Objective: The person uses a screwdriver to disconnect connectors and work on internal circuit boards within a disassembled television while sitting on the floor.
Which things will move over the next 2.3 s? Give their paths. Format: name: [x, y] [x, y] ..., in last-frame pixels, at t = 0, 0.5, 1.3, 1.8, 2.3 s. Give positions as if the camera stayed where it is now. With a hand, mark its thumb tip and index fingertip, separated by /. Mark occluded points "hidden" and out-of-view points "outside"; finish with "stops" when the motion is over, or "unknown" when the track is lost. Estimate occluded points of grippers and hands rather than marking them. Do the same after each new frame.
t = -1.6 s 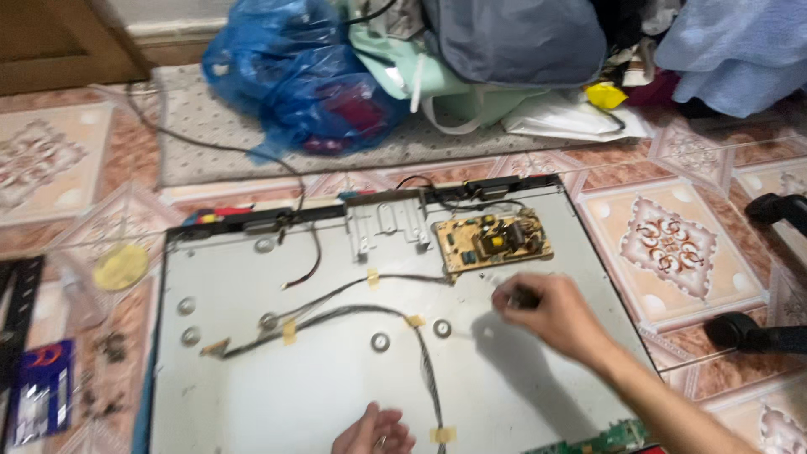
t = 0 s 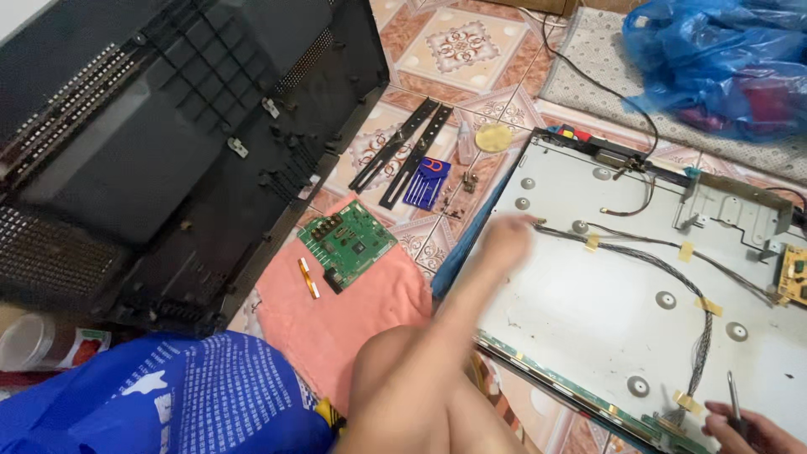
screwdriver: [735, 406] outside outside outside outside
yellow power supply circuit board: [793, 275] [793, 275] [793, 275] outside outside
left hand: [515, 226]/[535, 222] [440, 183]/[449, 187] [485, 197]/[486, 192] unknown

